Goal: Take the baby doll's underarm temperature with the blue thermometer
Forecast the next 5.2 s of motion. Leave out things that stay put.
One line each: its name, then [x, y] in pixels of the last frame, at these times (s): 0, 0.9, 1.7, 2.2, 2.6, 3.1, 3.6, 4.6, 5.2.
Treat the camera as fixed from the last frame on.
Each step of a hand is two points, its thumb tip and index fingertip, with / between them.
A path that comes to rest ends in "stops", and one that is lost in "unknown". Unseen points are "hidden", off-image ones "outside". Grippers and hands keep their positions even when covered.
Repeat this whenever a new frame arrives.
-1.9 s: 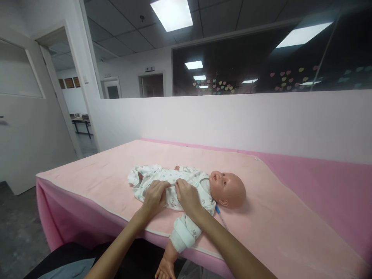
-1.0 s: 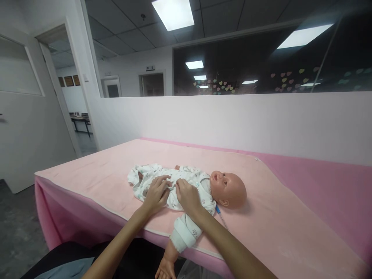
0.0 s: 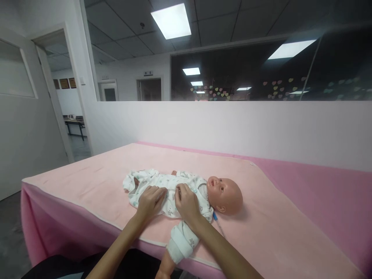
blue-capped thermometer: [217, 221] hidden [220, 225] [226, 177] [196, 170] [220, 164] [209, 175] [216, 222] [217, 219]
left hand: [164, 192]/[167, 193] [163, 183]/[159, 183] [187, 174]/[187, 176] [187, 173]/[188, 175] [187, 173]/[188, 176] [187, 173]/[188, 175] [187, 173]/[189, 176] [197, 193]/[199, 191] [196, 192]/[198, 192]
right hand: [179, 190]/[176, 191] [201, 196]/[199, 190] [234, 241]/[231, 247] [245, 174]/[257, 194] [209, 153]/[223, 162] [219, 162]/[233, 173] [223, 159]/[239, 171] [226, 229]/[225, 236] [214, 206]/[216, 217]

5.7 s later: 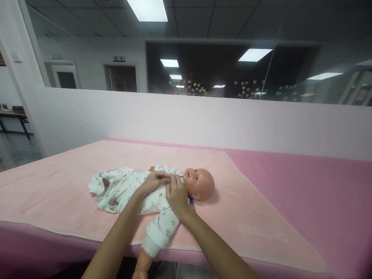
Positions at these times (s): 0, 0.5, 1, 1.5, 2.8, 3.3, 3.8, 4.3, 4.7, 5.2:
left hand: [170, 181]/[171, 180] [169, 178]/[171, 175] [170, 181]/[172, 180] [169, 179]/[171, 180] [169, 178]/[168, 183] [169, 177]/[169, 182] [166, 178]/[168, 182] [159, 176]/[163, 182] [154, 186]/[158, 186] [156, 186]/[163, 177]

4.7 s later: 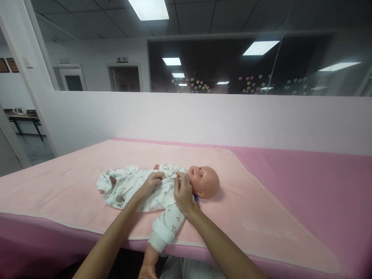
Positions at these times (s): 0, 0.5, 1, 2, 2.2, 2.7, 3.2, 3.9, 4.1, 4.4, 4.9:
left hand: [159, 184]/[162, 184] [161, 184]/[167, 175] [165, 189]/[169, 171] [166, 184]/[167, 173] [165, 186]/[166, 176] [149, 187]/[150, 186] [147, 177]/[147, 183] [146, 186]/[150, 186] [147, 187]/[149, 188] [147, 184]/[147, 186] [148, 185]/[151, 180]
right hand: [178, 179]/[175, 173] [175, 181]/[171, 176] [168, 182]/[169, 183] stops

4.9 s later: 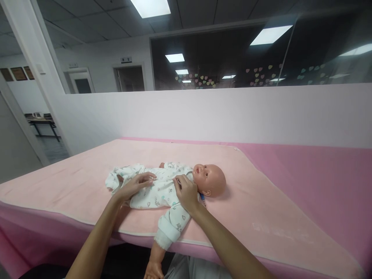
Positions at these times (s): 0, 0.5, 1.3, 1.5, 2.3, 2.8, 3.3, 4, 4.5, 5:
blue-capped thermometer: [204, 201] [204, 201] [204, 201] [204, 201] [204, 201] [204, 201] [204, 201] [207, 203] [208, 204] [191, 174]
left hand: [154, 183]/[156, 178] [154, 187]/[154, 183] [154, 185]/[156, 184] [154, 186]/[155, 184] [153, 184]/[156, 185] [153, 188]/[155, 185] [153, 184]/[155, 183] [138, 168]/[136, 165] [186, 175]/[187, 173] [174, 162]/[177, 165]
right hand: [176, 179]/[175, 181] [176, 179]/[175, 181] [176, 179]/[175, 181] [176, 179]/[175, 182] [175, 179]/[175, 182] [175, 179]/[175, 182] [176, 179]/[176, 182] [200, 205]/[196, 194] [222, 215]/[218, 221] [202, 176]/[199, 182]

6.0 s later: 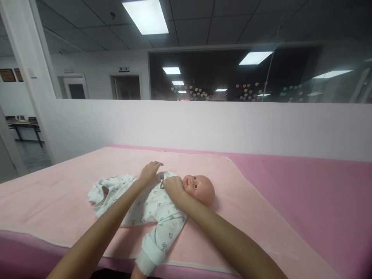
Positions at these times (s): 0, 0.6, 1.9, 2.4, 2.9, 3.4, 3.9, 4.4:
left hand: [158, 173]/[164, 167] [162, 175]/[166, 172] [158, 180]/[161, 177] stops

